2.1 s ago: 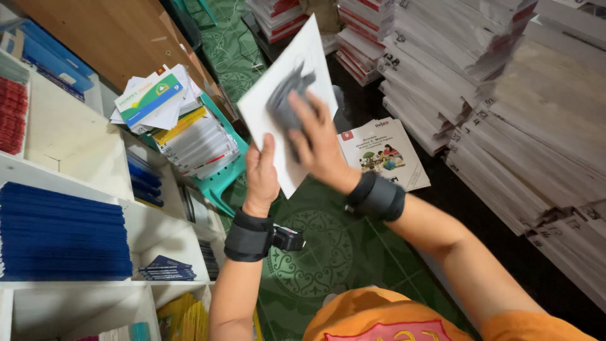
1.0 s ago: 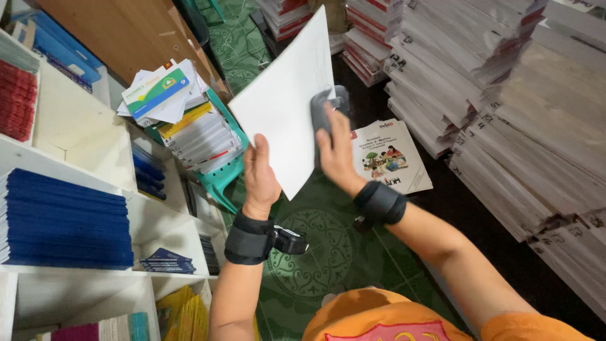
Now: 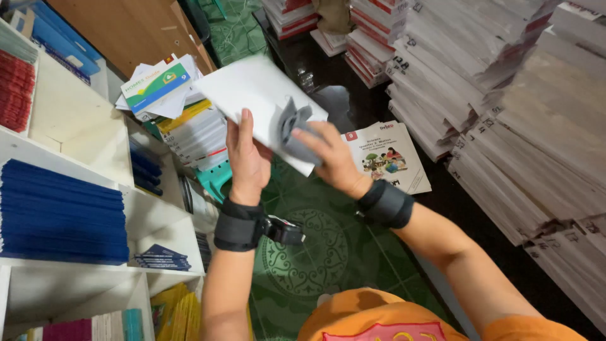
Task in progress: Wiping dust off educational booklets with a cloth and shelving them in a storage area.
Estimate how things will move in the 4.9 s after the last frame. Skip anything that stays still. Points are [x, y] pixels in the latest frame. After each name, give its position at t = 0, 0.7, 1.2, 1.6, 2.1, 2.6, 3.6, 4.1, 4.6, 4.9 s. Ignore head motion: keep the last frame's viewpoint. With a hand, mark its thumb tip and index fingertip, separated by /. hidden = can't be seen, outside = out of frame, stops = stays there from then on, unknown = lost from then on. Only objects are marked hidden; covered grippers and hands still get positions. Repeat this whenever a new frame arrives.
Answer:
gray cloth: [297, 133] [383, 60] [327, 67] [323, 95] [280, 116] [306, 50] [361, 122] [369, 162] [383, 175] [383, 175]
white Science 9 booklet: [260, 109] [297, 118] [309, 117] [296, 107] [282, 97] [312, 106] [292, 98] [299, 111] [298, 119] [278, 139]
left hand: [244, 114]/[245, 96] [264, 139]/[268, 131] [279, 139]/[284, 129] [265, 136]/[269, 125] [261, 133]/[264, 122] [283, 134]/[286, 129] [277, 132]/[282, 126] [292, 140]/[294, 136] [294, 145]/[286, 141] [282, 162]/[261, 157]
right hand: [317, 156]/[297, 133] [362, 71]/[380, 49] [304, 91]/[329, 49] [321, 115]/[322, 85] [282, 138]/[274, 108] [303, 79]/[304, 41] [358, 136]/[359, 113] [364, 169]/[366, 150] [361, 157]/[353, 153] [335, 168]/[338, 155]

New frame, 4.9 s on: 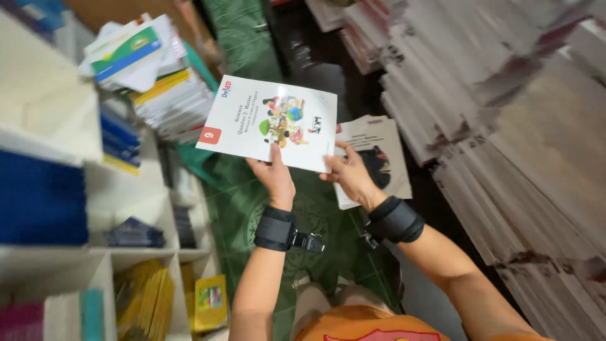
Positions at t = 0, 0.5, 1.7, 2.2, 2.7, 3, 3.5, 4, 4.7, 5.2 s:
white Science 9 booklet: [271, 123] [232, 177] outside outside outside outside outside outside outside outside
left hand: [274, 146]/[252, 140] [169, 252]/[159, 238] outside outside outside outside outside outside outside outside
right hand: [327, 156]/[331, 143] [303, 187]/[297, 162] outside outside outside outside outside outside outside outside

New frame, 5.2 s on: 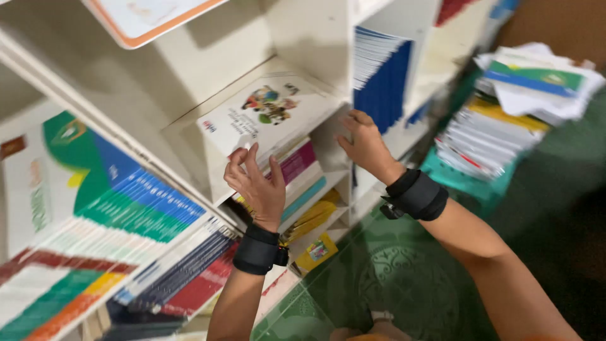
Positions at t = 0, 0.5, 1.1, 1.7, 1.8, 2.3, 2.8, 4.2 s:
left hand: [272, 158]/[255, 145] [462, 176]/[461, 159] outside outside outside outside outside outside
right hand: [338, 137]/[343, 119] [477, 182]/[489, 161] outside outside outside outside outside outside

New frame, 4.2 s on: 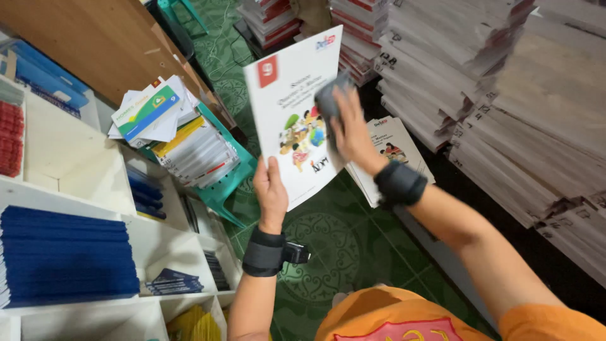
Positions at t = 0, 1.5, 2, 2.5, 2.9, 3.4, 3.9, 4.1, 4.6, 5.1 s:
gray cloth: [333, 102] [334, 107] [382, 82] [375, 80] [329, 66] [333, 66] [302, 108] [338, 76] [308, 80] [278, 104]
white Science 9 booklet: [298, 118] [274, 105] [294, 113] [282, 105] [316, 110] [307, 112] [301, 108] [315, 112] [305, 105] [297, 94]
left hand: [272, 159]/[276, 148] [268, 126]/[253, 115] [251, 141]/[250, 131] [244, 143]/[245, 132] [281, 144]/[283, 134] [268, 144]/[277, 138] [264, 143]/[271, 133] [277, 144]/[282, 135] [270, 141]/[275, 133] [261, 136]/[271, 139]
right hand: [334, 120]/[335, 90] [348, 133]/[333, 105] [359, 91]/[358, 70] [354, 96]/[378, 69] [318, 90]/[337, 54] [328, 89]/[332, 56] [302, 130]/[302, 100] [334, 89]/[349, 53] [309, 107]/[313, 68] [289, 129]/[283, 95]

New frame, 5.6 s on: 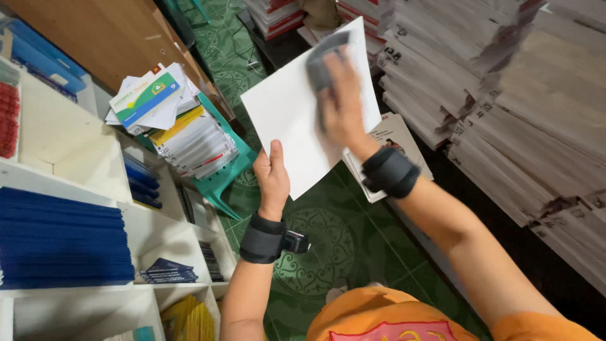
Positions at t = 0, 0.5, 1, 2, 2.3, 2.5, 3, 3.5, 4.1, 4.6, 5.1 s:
gray cloth: [327, 66] [352, 85] [318, 138] [373, 111] [367, 119] [365, 90] [320, 105] [326, 67] [373, 138] [381, 157] hidden
white Science 9 booklet: [312, 108] [298, 111] [296, 103] [289, 100] [289, 102] [309, 105] [309, 102] [330, 108] [298, 103] [322, 98] [307, 99]
left hand: [275, 143]/[284, 139] [266, 148]/[277, 157] [260, 135]/[267, 154] [265, 137]/[267, 125] [271, 139]/[272, 129] [288, 141]/[292, 135] [287, 137]/[291, 132] [306, 139]/[306, 137] [290, 141]/[292, 136] [316, 135]/[316, 132] [309, 139]/[306, 132]
right hand: [329, 94]/[331, 58] [351, 98]/[357, 69] [329, 168]/[311, 139] [348, 101]/[354, 80] [347, 129]/[368, 101] [342, 106]/[373, 72] [317, 129]/[321, 89] [324, 99]/[328, 60] [368, 151]/[371, 130] [369, 171]/[375, 152] [350, 153]/[358, 133]

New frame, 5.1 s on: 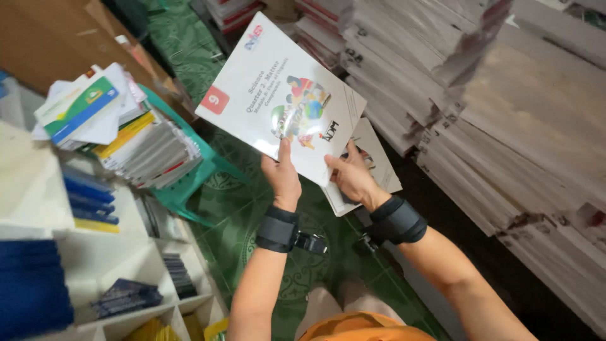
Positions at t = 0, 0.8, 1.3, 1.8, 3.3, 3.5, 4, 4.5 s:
white Science 9 booklet: [281, 99] [170, 221] outside outside outside outside outside outside
left hand: [284, 142]/[281, 134] [134, 304]/[109, 292] outside outside outside outside outside outside
right hand: [328, 156]/[335, 134] [252, 192]/[241, 173] [122, 331]/[97, 307] outside outside outside outside outside

